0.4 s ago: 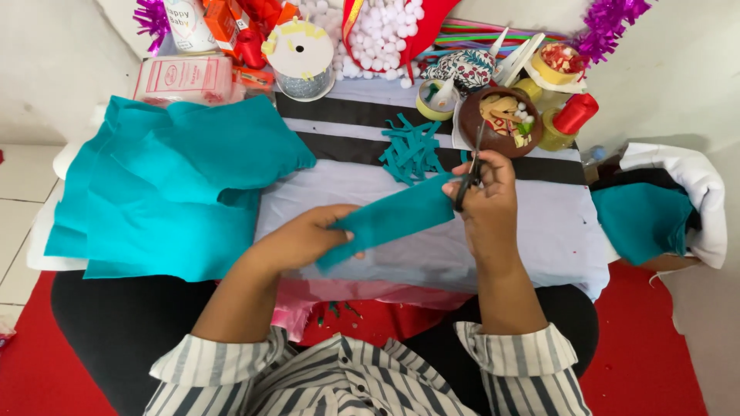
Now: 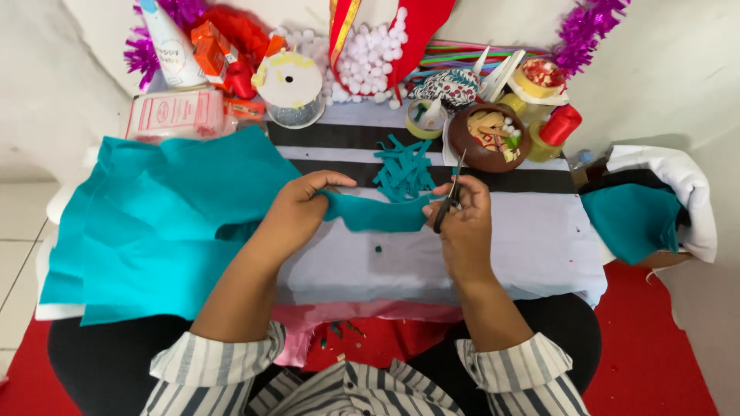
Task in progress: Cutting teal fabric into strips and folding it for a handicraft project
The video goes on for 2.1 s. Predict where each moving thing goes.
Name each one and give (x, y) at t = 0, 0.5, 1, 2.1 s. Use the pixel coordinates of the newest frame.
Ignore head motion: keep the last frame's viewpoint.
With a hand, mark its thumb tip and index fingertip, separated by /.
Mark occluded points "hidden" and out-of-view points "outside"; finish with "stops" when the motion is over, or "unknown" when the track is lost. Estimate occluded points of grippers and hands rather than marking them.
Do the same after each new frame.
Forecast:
teal fabric strip: (378, 214) (377, 220) (352, 198) (357, 194)
black-handled scissors: (452, 194) (442, 204) (415, 217) (399, 225)
left hand: (319, 204)/(352, 183) (356, 204)/(364, 184) (321, 187)/(332, 169) (331, 188)/(334, 167)
right hand: (424, 207)/(457, 179) (415, 212)/(449, 188) (400, 231)/(408, 208) (389, 238)/(391, 227)

